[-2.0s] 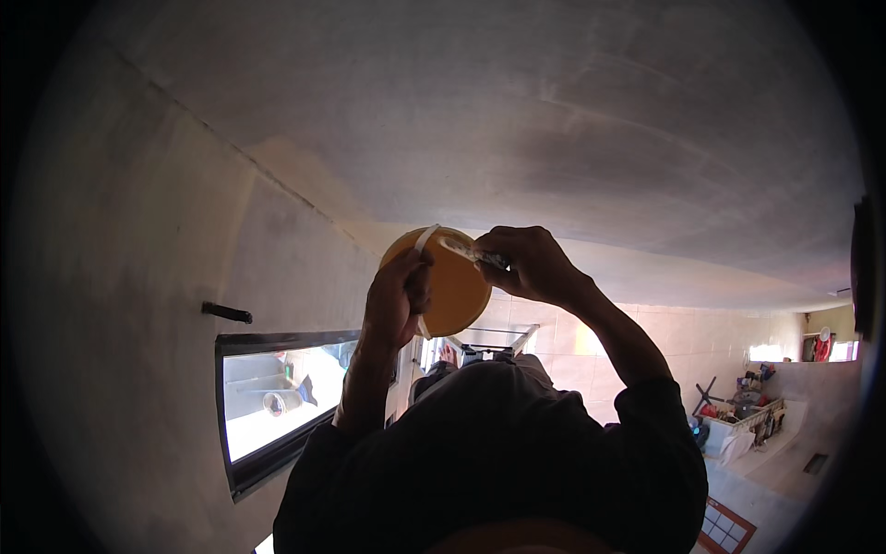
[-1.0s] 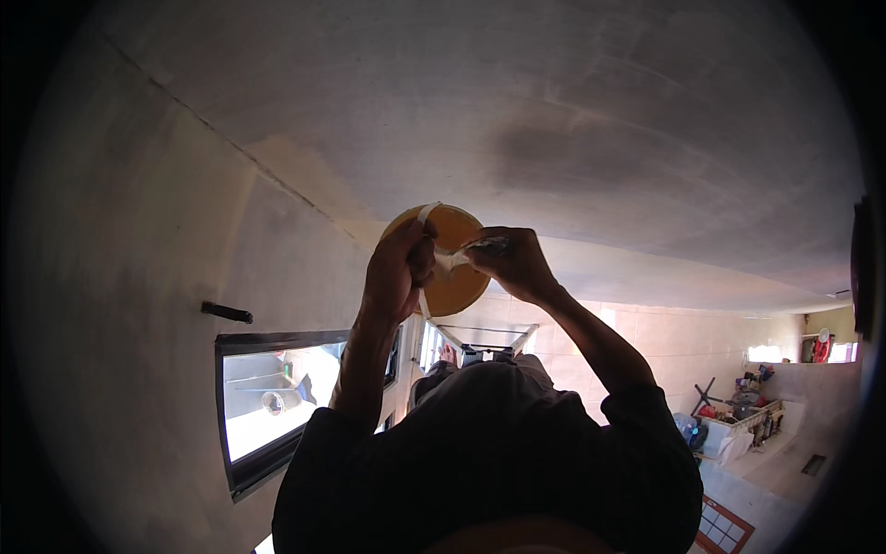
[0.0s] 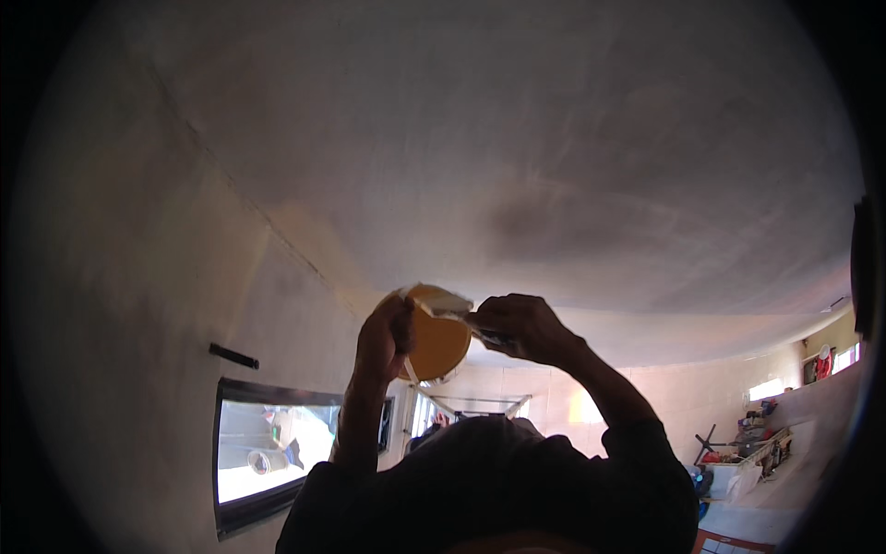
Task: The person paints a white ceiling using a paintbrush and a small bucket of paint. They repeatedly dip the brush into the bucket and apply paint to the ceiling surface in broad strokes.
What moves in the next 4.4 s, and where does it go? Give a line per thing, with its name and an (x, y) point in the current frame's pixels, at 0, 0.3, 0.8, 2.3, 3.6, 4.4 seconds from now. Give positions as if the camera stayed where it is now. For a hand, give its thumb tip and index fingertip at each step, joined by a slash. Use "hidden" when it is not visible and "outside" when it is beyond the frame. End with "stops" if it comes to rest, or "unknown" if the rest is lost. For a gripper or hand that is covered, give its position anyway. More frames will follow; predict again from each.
small paint bucket: (429, 334) (420, 346) (423, 331) (444, 348) (431, 317) (437, 321)
wide paintbrush: (458, 313) (478, 318) outside hidden hidden hidden
left hand: (396, 297)/(411, 305) (385, 312)/(388, 327) (394, 300)/(399, 307) (414, 316)/(416, 334) (398, 299)/(406, 305) (403, 299)/(409, 309)
right hand: (483, 337)/(472, 319) (501, 352)/(493, 331) outside unknown

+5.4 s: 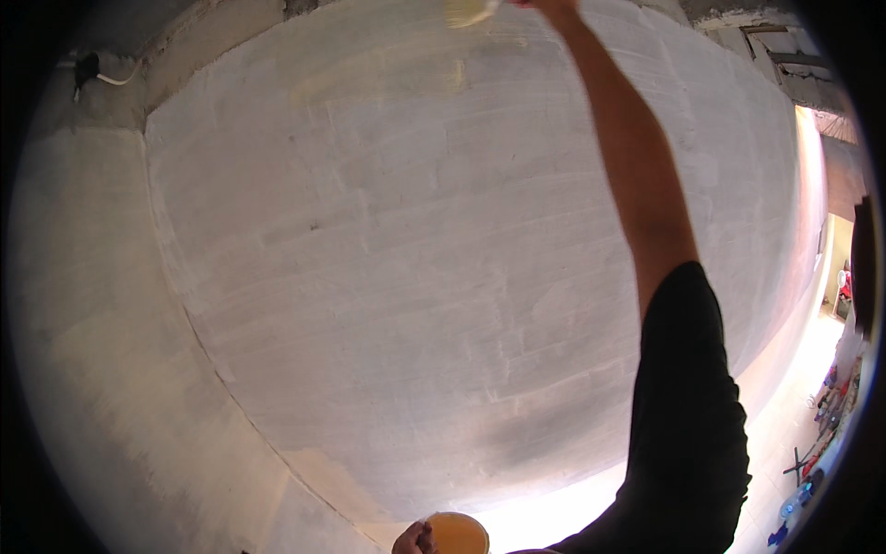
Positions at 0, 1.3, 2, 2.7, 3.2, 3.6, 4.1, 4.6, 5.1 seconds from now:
wide paintbrush: (485, 8) (596, 29) (274, 85) (638, 41) (294, 94) (476, 65) (628, 53) (298, 145) (603, 81)
left hand: (422, 522)/(430, 527) (427, 521)/(436, 525) (439, 522)/(443, 533) (430, 518)/(432, 530) (434, 520)/(434, 533) (438, 520)/(437, 533) (435, 519)/(438, 531) (432, 524)/(433, 536) (441, 519)/(441, 533)
right hand: outside (622, 10)/(619, 16) (288, 56)/(302, 66) (663, 24)/(659, 28) (316, 61)/(322, 68) (501, 40)/(499, 47) (661, 39)/(651, 39) (308, 115)/(324, 125) (629, 63)/(628, 71)

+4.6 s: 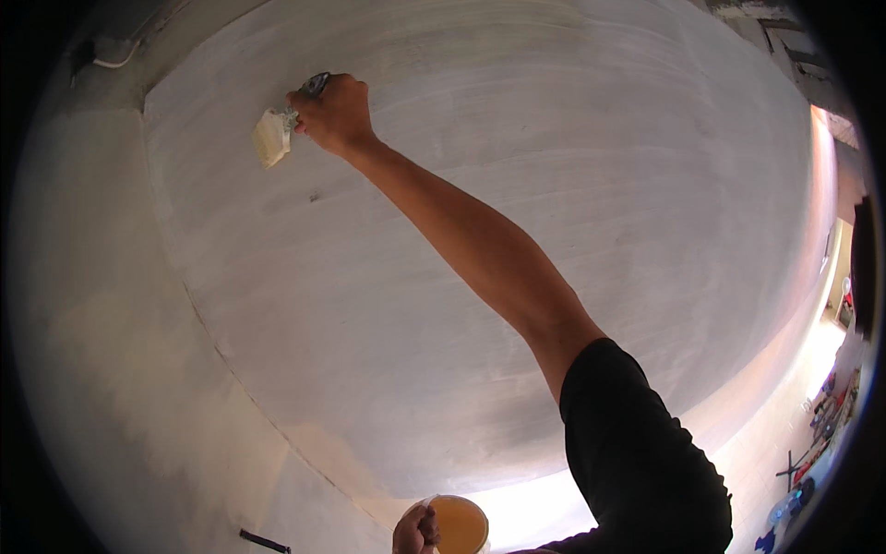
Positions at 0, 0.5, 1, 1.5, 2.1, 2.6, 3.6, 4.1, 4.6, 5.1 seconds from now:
small paint bucket: (451, 526) (461, 521) (457, 531) (451, 536) (458, 534) (455, 539) (454, 532) (437, 528) (419, 499) (411, 525)
wide paintbrush: (288, 120) (599, 60) (526, 36) (199, 159) (627, 75) (453, 84) (639, 98) (539, 332) (480, 431) (437, 502)
left hand: (424, 505)/(425, 517) (433, 500)/(433, 514) (433, 507)/(432, 520) (421, 515)/(428, 522) (424, 512)/(422, 527) (429, 513)/(429, 524) (423, 511)/(429, 518) (408, 501)/(420, 506) (389, 478)/(404, 482) (382, 504)/(402, 508)
right hand: (298, 91)/(314, 100) (625, 43)/(624, 51) (519, 46)/(530, 50) (209, 167)/(219, 165) (643, 54)/(642, 68) (411, 95)/(417, 92) (655, 81)/(653, 92) (582, 288)/(570, 300) (499, 398)/(497, 407) (449, 496)/(446, 492)

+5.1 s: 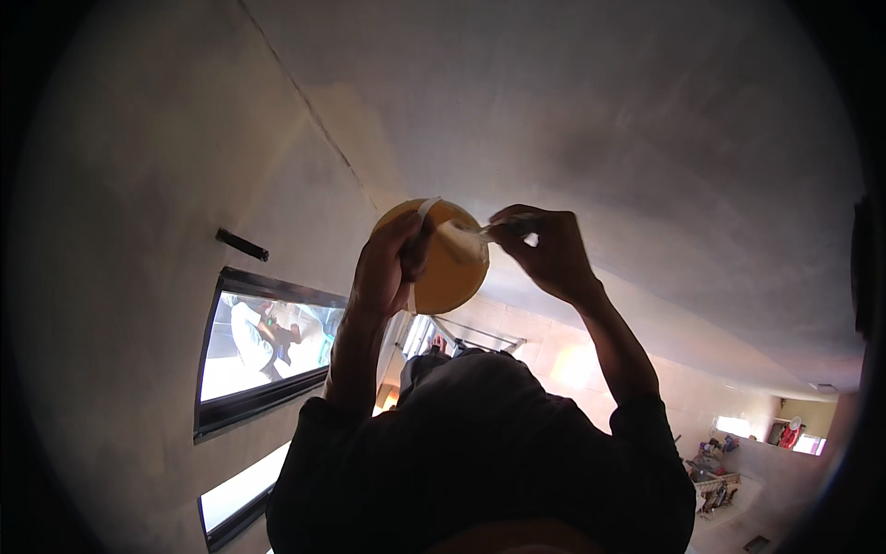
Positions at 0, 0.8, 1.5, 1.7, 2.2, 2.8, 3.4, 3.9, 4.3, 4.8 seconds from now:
small paint bucket: (435, 256) (472, 260) (474, 250) (469, 255) (465, 250) (461, 245) (462, 249) (463, 241) (465, 244) (452, 249)
wide paintbrush: (479, 235) (494, 252) (488, 245) (481, 246) (477, 240) (481, 251) (486, 236) (482, 253) stops
left hand: (409, 213)/(432, 227) (461, 215)/(487, 229) (460, 203)/(474, 217) (454, 210)/(470, 218) (450, 206)/(467, 212) (448, 205)/(465, 222) (448, 209)/(465, 226) (450, 203)/(467, 218) stops
right hand: (498, 233)/(495, 226) (491, 256)/(491, 246) (477, 252)/(485, 243) (473, 255)/(476, 244) (470, 239)/(481, 233) (478, 258)/(481, 244) (482, 248)/(489, 235) (476, 259)/(481, 244) (482, 252)/(487, 234) (470, 253)/(478, 242)

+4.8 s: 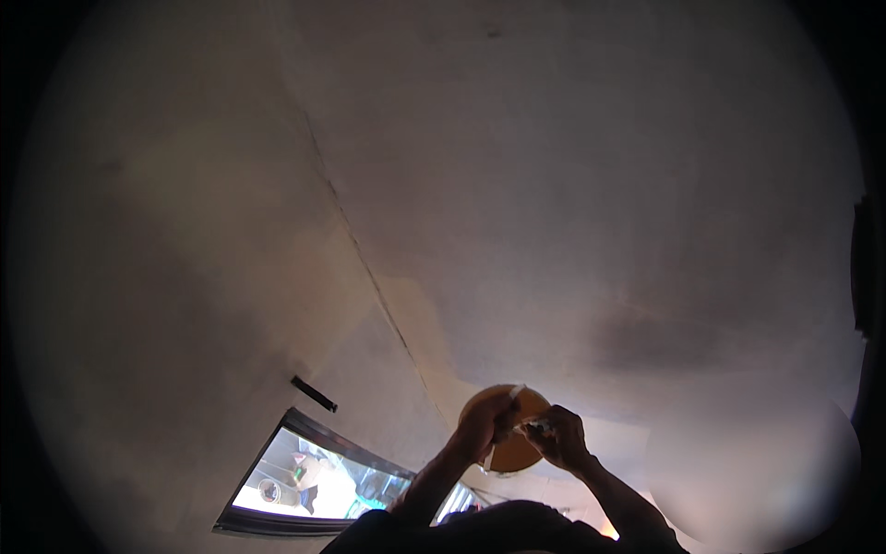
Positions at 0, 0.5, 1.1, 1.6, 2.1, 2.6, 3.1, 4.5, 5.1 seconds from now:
small paint bucket: (508, 428) (507, 432) (509, 430) (506, 432) (513, 422) (516, 408) stops
left hand: (506, 392)/(518, 402) (507, 391)/(519, 403) (507, 396)/(521, 407) (508, 391)/(520, 400) (503, 384)/(511, 397) (506, 370)/(520, 382) (501, 375)/(514, 386) (500, 380)/(512, 394) (506, 375)/(518, 388)
right hand: (523, 430)/(530, 421) (524, 428)/(530, 423) (533, 423)/(536, 414) (515, 431)/(523, 423) (528, 422)/(537, 413) (526, 421)/(527, 413) (531, 420)/(535, 406) (531, 417)/(533, 403) (524, 420)/(526, 410)

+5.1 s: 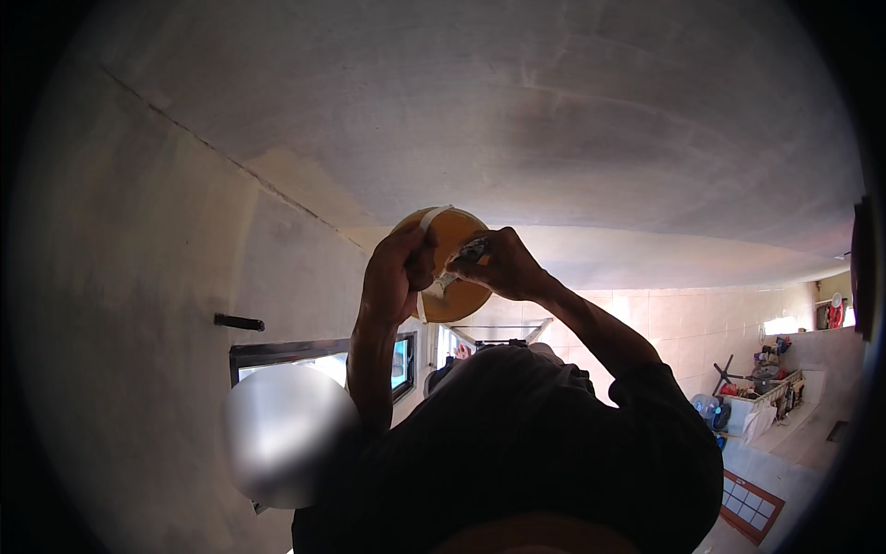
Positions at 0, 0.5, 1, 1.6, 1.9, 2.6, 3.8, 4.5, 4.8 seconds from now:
small paint bucket: (443, 265) (439, 260) (445, 264) (395, 279) (378, 282) (398, 282) (396, 294) stops
wide paintbrush: (460, 263) (460, 241) (467, 259) outside hidden hidden hidden hidden hidden
left hand: (412, 227)/(433, 238) (407, 228)/(429, 240) (408, 228)/(412, 245) (359, 236)/(374, 238) (322, 237)/(339, 223) (315, 240)/(338, 212) (318, 261)/(339, 231) (322, 256)/(348, 225) (313, 261)/(341, 229)
right hand: (459, 271)/(457, 257) (464, 252)/(463, 235) (466, 259)/(467, 253) outside unknown

